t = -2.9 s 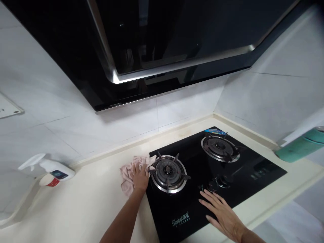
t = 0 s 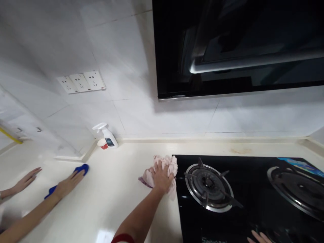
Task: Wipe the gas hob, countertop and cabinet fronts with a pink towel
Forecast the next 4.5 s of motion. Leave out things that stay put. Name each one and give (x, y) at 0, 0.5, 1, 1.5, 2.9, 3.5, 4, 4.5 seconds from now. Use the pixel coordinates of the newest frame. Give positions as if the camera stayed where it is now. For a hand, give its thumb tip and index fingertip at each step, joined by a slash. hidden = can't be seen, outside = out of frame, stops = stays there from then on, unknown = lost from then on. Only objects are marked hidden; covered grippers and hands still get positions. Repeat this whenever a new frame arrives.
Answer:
pink towel: (161, 173) (118, 232) (125, 184) (162, 233) (201, 224) outside outside outside
left hand: (171, 175)/(167, 165) (122, 241)/(121, 226) (135, 177)/(129, 171) outside/(171, 234) (158, 204)/(154, 194) (158, 200)/(154, 192) unknown

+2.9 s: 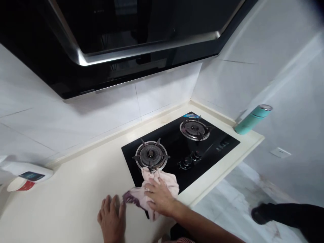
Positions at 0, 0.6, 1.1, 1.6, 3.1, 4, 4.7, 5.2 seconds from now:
pink towel: (154, 191) (210, 168) (223, 151) (222, 138) hidden (162, 137) (164, 140) (172, 138)
right hand: (148, 205)/(145, 195) (204, 166)/(202, 164) (217, 146)/(218, 143) (214, 136)/(216, 134) unknown

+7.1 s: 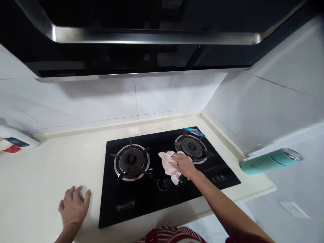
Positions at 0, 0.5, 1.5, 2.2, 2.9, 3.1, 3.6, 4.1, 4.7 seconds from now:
pink towel: (173, 165) (169, 167) (176, 166) (197, 190) (173, 199) (172, 192) (178, 204) (166, 198) (154, 192)
right hand: (171, 163)/(170, 159) (158, 170)/(158, 164) (178, 166)/(177, 164) (194, 183)/(191, 175) (166, 168)/(163, 170) (165, 163)/(162, 162) (168, 209)/(167, 197) unknown

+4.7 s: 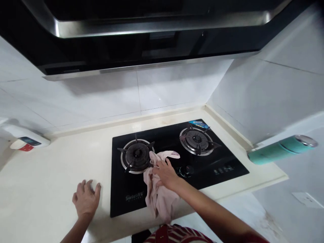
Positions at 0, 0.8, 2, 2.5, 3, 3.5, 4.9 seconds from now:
pink towel: (160, 184) (165, 148) (215, 180) (210, 176) (198, 190) (196, 189) (165, 151)
right hand: (156, 185)/(153, 172) (165, 144)/(168, 138) (215, 172)/(211, 163) (195, 172)/(188, 163) (178, 176)/(173, 171) (180, 191)/(177, 174) (160, 140)/(160, 138)

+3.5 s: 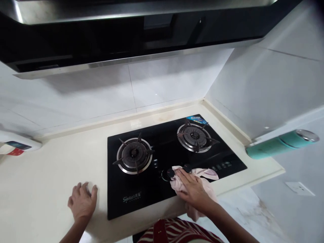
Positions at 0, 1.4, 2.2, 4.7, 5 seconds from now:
pink towel: (194, 186) (163, 149) (166, 138) (223, 170) (230, 156)
right hand: (178, 189)/(175, 172) (157, 138)/(157, 136) (166, 125)/(169, 124) (213, 161)/(213, 158) (221, 142)/(221, 137)

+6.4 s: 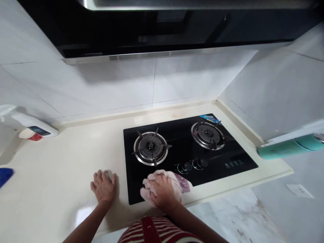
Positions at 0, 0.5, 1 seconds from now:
pink towel: (165, 188) (166, 177) (177, 159)
right hand: (151, 191)/(149, 180) (163, 179)/(162, 171) (175, 151)/(174, 148)

